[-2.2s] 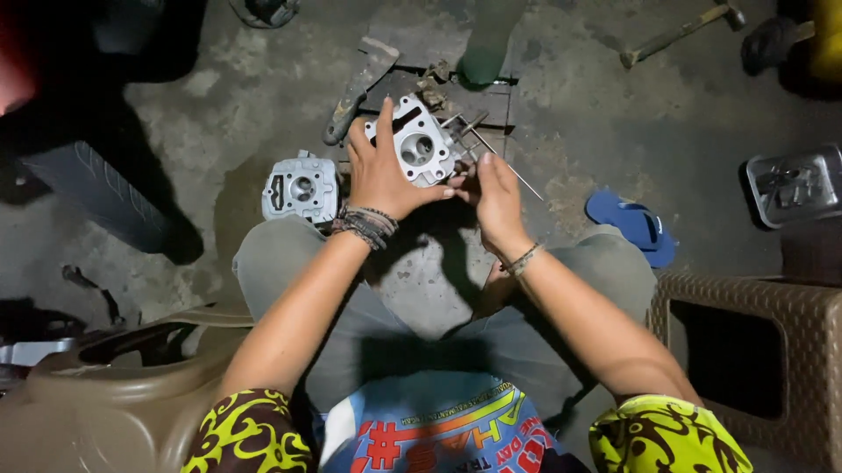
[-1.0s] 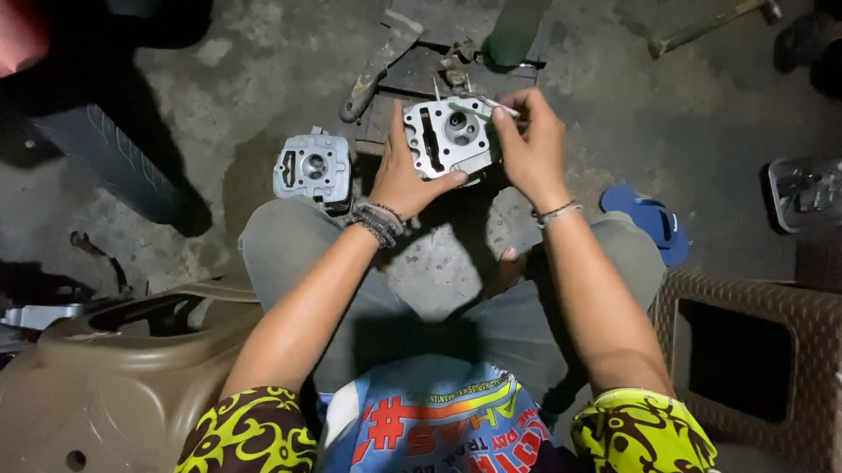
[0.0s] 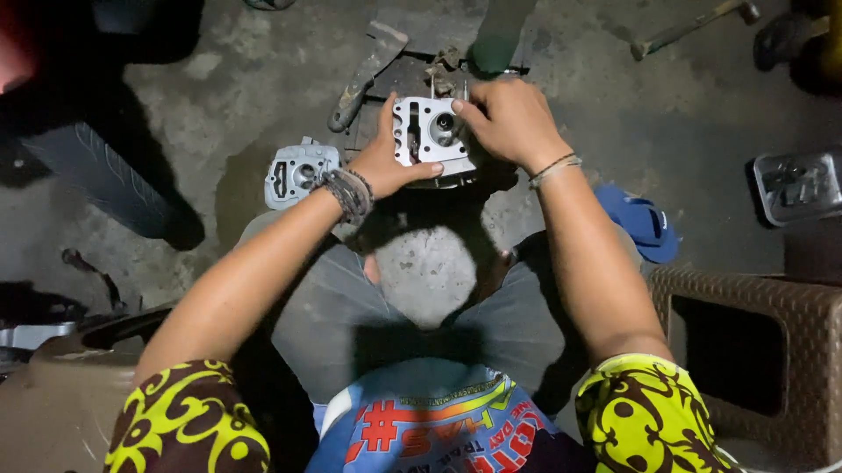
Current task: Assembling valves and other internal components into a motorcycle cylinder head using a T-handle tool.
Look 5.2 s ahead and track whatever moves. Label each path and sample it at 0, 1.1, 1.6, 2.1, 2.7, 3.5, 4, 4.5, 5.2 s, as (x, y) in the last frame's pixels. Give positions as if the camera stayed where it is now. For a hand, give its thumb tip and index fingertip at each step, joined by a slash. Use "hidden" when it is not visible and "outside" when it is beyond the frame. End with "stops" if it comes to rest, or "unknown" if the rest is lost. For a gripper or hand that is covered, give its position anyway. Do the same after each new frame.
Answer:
small metal T-handle tool: (462, 113) (463, 109) (452, 113) (443, 108) (453, 105) (466, 102) (458, 116) (452, 104) (451, 105)
left hand: (435, 170)/(390, 93) (424, 190)/(392, 81) (431, 177)/(392, 90) (432, 180)/(392, 91) (426, 191)/(393, 86) (427, 191)/(395, 83) (427, 177)/(391, 94) stops
right hand: (462, 105)/(484, 114) (469, 103)/(465, 90) (453, 101)/(449, 96) (454, 103)/(440, 98) (445, 111)/(429, 92) (467, 101)/(478, 105) (444, 114)/(459, 117) (444, 107)/(444, 89) (444, 111)/(448, 94)

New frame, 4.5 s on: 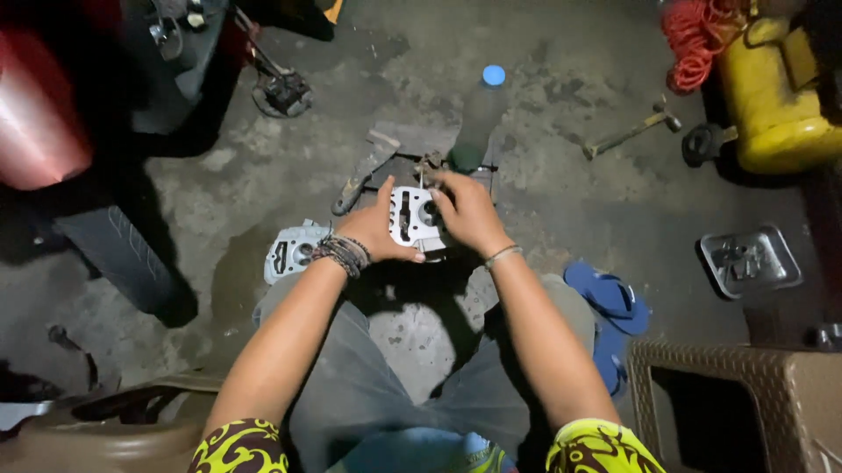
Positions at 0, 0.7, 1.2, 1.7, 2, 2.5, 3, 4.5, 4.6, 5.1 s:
small metal T-handle tool: (438, 192) (438, 192) (436, 191) (437, 195) (436, 200) (434, 204) (423, 208) (440, 193) stops
right hand: (432, 194)/(432, 180) (432, 197)/(435, 184) (421, 195)/(433, 189) (436, 196)/(436, 189) (443, 195)/(437, 192) (437, 203)/(432, 189) (425, 214)/(428, 209) (433, 194)/(451, 198) (430, 191)/(445, 192) (442, 188)/(451, 186)

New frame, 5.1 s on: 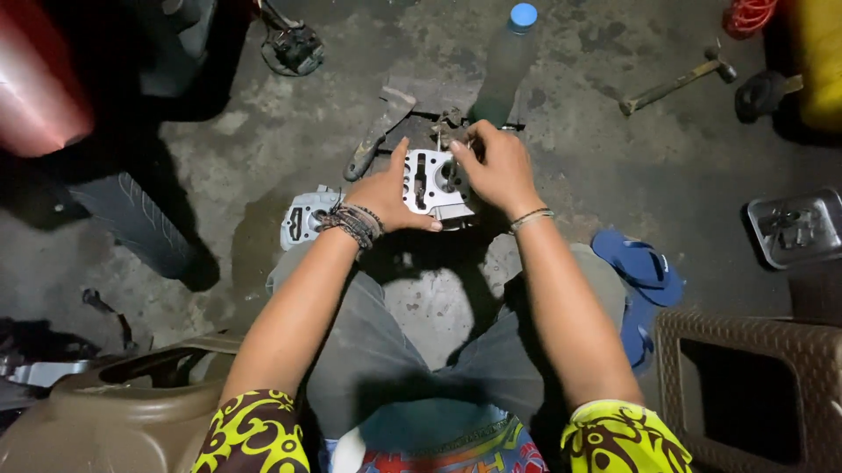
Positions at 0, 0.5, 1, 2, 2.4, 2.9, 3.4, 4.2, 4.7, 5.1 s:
small metal T-handle tool: (462, 151) (451, 156) (453, 158) (456, 161) (459, 163) (469, 160) (458, 169) (460, 184) (462, 176) (460, 160)
right hand: (458, 148)/(468, 146) (450, 156)/(443, 149) (440, 164)/(428, 140) (459, 147)/(459, 153) (452, 163)/(454, 155) (465, 160)/(469, 153) (458, 174)/(473, 171) (457, 202)/(474, 198) (474, 175)/(491, 193) (458, 162)/(455, 148)

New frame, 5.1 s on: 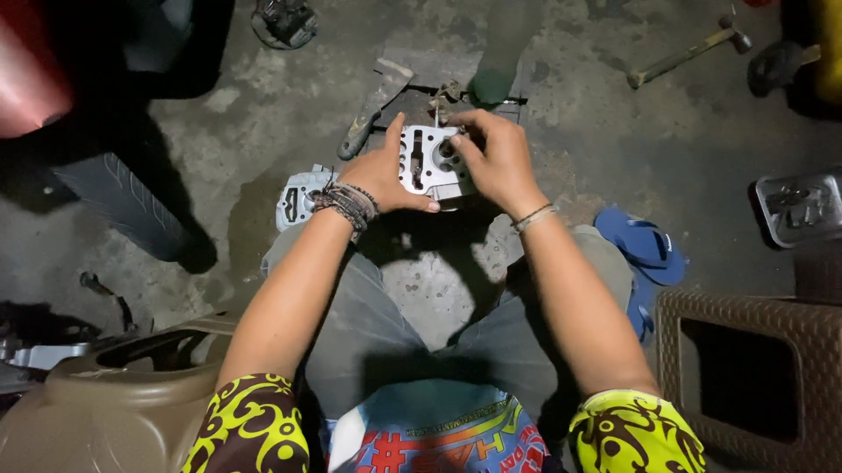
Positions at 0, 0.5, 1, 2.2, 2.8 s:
small metal T-handle tool: (459, 137) (447, 142) (462, 139) (481, 110) (480, 122)
right hand: (456, 139)/(454, 124) (443, 148)/(454, 145) (458, 141)/(460, 139) (489, 99)/(482, 104) (482, 108)/(477, 111)

